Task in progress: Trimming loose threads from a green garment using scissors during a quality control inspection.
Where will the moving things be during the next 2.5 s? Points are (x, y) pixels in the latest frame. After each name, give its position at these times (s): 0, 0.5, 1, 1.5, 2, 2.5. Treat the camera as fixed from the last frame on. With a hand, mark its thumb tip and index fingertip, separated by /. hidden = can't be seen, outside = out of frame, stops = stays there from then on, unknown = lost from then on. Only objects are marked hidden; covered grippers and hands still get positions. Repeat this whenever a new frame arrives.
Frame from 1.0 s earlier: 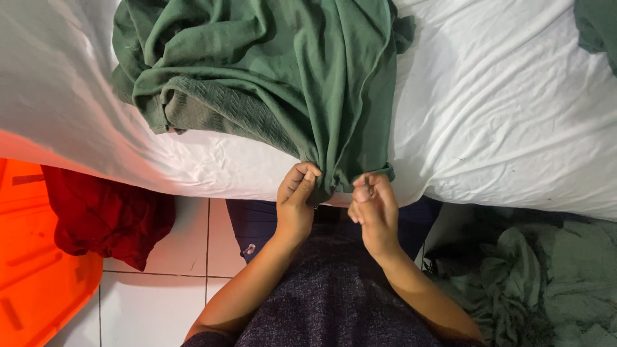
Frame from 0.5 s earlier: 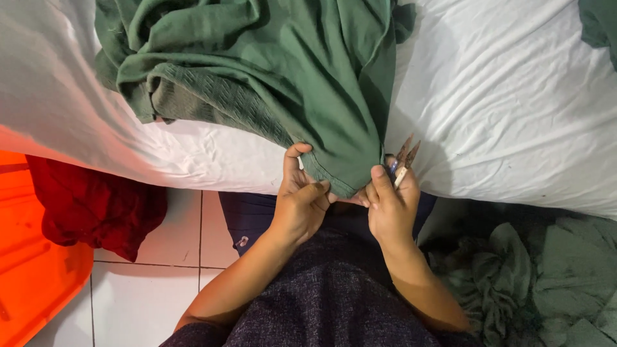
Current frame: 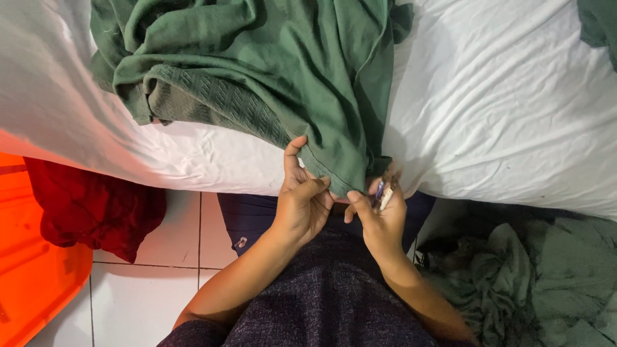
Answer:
small thread snips: (387, 188) (441, 180) (439, 179) (402, 179) (382, 168) (463, 163)
left hand: (327, 178)/(306, 141) (305, 158)/(304, 147) (298, 154)/(305, 144) (310, 165)/(316, 157) (331, 172)/(335, 164) (232, 130)/(226, 129)
right hand: (348, 190)/(367, 193) (403, 179)/(417, 183) (420, 169)/(421, 180) (373, 168)/(366, 171) (357, 172)/(358, 189) (440, 162)/(434, 175)

